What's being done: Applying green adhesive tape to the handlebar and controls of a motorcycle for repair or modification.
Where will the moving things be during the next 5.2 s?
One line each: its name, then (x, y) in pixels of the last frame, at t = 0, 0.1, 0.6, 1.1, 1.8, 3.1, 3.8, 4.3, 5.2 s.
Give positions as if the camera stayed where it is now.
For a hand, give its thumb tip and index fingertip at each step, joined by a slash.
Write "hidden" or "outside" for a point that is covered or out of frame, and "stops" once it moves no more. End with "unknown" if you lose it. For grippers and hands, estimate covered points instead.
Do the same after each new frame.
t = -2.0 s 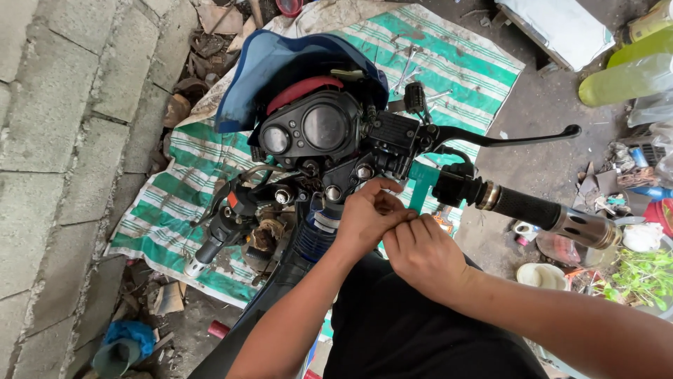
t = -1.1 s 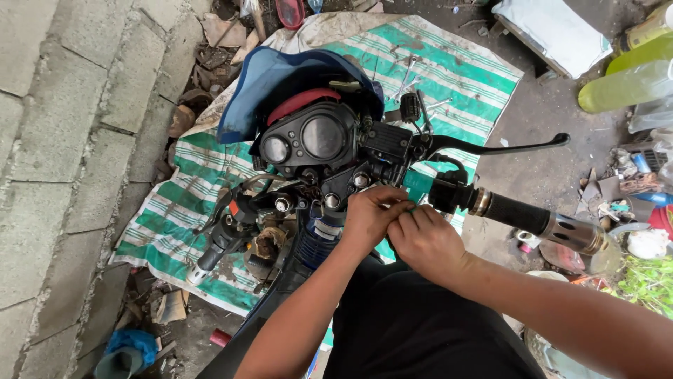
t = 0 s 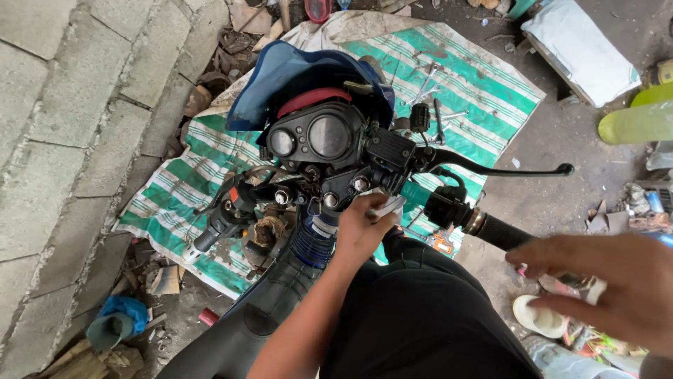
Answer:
green tape strip: (414, 195) (414, 196) (415, 195) (419, 192) (423, 196) (422, 196) (419, 197) (419, 190) (429, 163)
left hand: (394, 214)/(388, 197) (381, 221)/(380, 215) (384, 215)/(392, 202) (385, 205)/(406, 200) (393, 195)/(415, 195) (411, 202)/(408, 213) (404, 202)/(397, 210) (408, 202)/(401, 206) (429, 171)/(415, 124)
right hand: (529, 312)/(510, 255) (526, 225)/(506, 206) (486, 179)/(470, 178) (487, 178)/(471, 174) (464, 168)/(447, 167) (465, 177)/(451, 177) (444, 194)/(436, 190) (446, 184)/(423, 183) (458, 201)/(434, 178)

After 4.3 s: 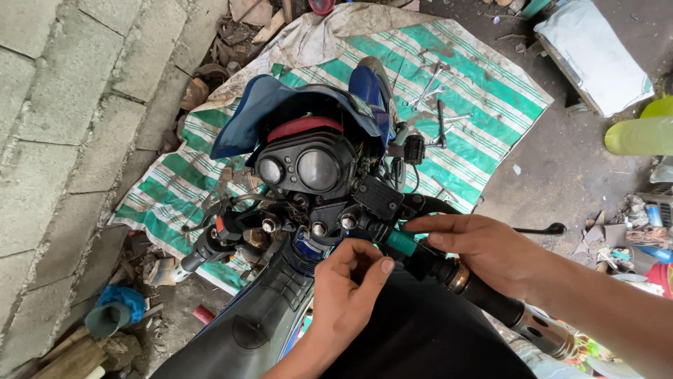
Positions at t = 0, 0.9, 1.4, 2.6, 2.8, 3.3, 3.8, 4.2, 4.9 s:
green tape strip: (401, 242) (412, 220) (416, 220) (390, 285) (387, 286) (389, 270) (392, 254) (393, 244) (397, 241)
left hand: (388, 260)/(381, 261) (409, 233)/(399, 179) (411, 236)/(402, 184) (383, 310)/(379, 293) (376, 315)/(370, 311) (375, 311)/(376, 316) (373, 286)/(381, 296) (381, 278)/(391, 268) (389, 233)/(401, 229)
right hand: (430, 236)/(407, 229) (439, 260)/(418, 229) (404, 241)/(416, 208) (402, 261)/(396, 254) (405, 314)/(396, 293) (388, 270)/(387, 281) (388, 261)/(389, 273) (390, 249)/(398, 266) (400, 246)/(400, 256)

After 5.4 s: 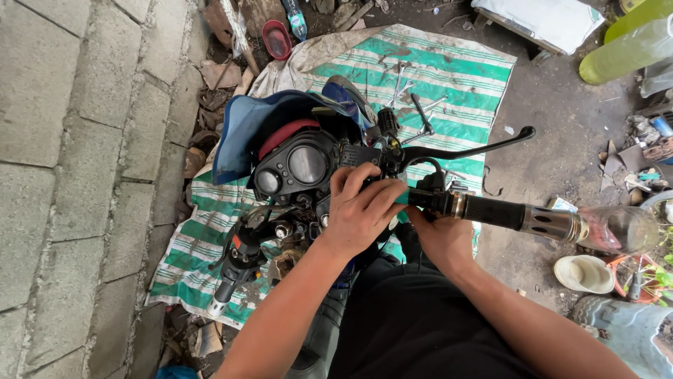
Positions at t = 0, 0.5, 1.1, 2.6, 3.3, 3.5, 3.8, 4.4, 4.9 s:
green tape strip: (403, 198) (402, 203) (401, 197) (403, 183) (399, 178) (400, 173) (399, 185) (394, 214) (401, 211)
left hand: (406, 196)/(404, 184) (386, 228)/(385, 214) (393, 218)/(393, 216) (390, 200)/(390, 187) (389, 158)/(397, 152) (392, 168)/(397, 161) (397, 178)/(399, 171) (393, 246)/(397, 245) (395, 251)/(397, 249)
right hand: (410, 209)/(429, 236) (418, 234)/(426, 223) (513, 323)/(473, 279) (413, 177)/(426, 172) (409, 194)/(403, 181) (411, 183)/(404, 181) (412, 184)/(404, 183) (415, 272)/(417, 256) (395, 234)/(403, 252)

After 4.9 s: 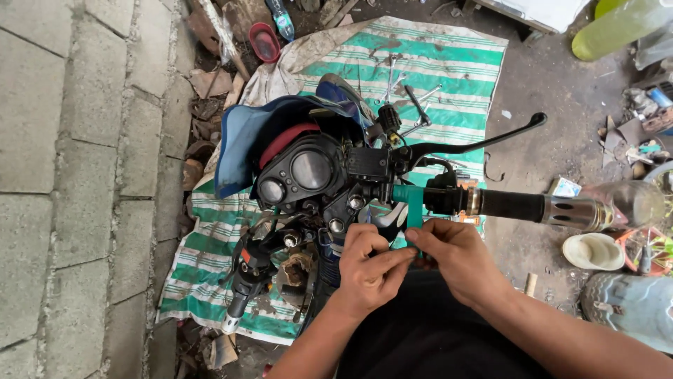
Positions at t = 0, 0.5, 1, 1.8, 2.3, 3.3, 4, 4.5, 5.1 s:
green tape strip: (413, 208) (409, 200) (415, 193) (415, 195) (419, 192) (418, 196) (417, 194) (417, 194) (408, 194)
left hand: (412, 251)/(414, 249) (405, 224)/(412, 224) (414, 205)/(417, 184) (424, 172)/(412, 166) (420, 182)/(416, 182) (404, 201)/(419, 201) (404, 198)/(414, 207) (405, 199)/(416, 208) (405, 198)/(419, 199)
right hand: (408, 233)/(419, 250) (412, 220)/(416, 235) (406, 202)/(424, 227) (412, 213)/(427, 233) (452, 295)/(438, 259) (445, 166)/(435, 168) (420, 175)/(422, 159) (422, 173)/(416, 163) (420, 205)/(427, 211)

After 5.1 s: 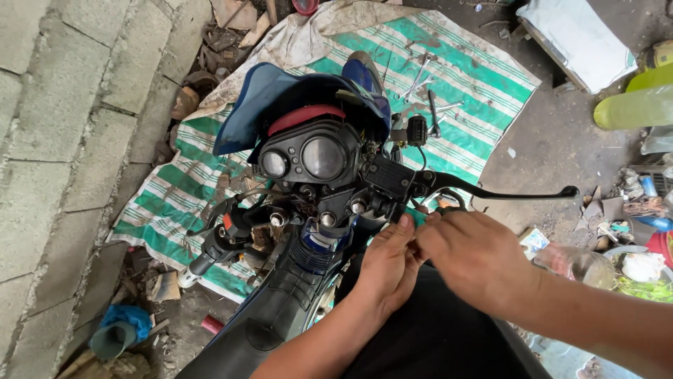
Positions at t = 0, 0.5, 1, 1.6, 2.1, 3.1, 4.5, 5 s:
left hand: (408, 217)/(422, 224) (431, 247)/(425, 215) (412, 264)/(412, 245) (386, 280)/(388, 271) outside outside outside outside
right hand: (425, 235)/(430, 243) (501, 324)/(493, 303) (582, 271)/(572, 246) (549, 318)/(536, 295) outside outside outside outside/(465, 378)

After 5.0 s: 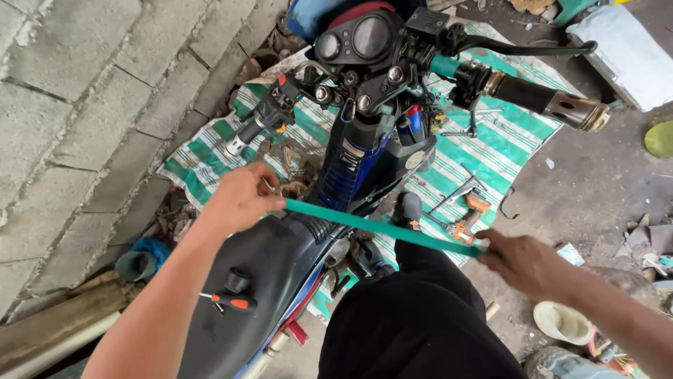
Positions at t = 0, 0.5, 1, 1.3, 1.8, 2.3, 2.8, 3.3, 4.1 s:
roll of green tape: (490, 253) (492, 236) (497, 234) (533, 246) (553, 296) (463, 299) (389, 302) hidden hidden
green tape strip: (381, 227) (358, 213) (356, 213) (392, 231) (450, 283) (460, 291) hidden hidden outside
left hand: (285, 201)/(277, 190) (240, 189)/(229, 183) (227, 187)/(215, 183) (267, 213)/(260, 209) (369, 239)/(369, 260) (435, 231)/(446, 218) (371, 257)/(363, 258) outside outside
right hand: (479, 257)/(480, 255) (476, 240)/(494, 228) (482, 236)/(479, 219) (516, 247)/(523, 261) (536, 298)/(538, 308) (456, 264)/(467, 268) (393, 291)/(411, 276) outside (200, 376)/(152, 371)

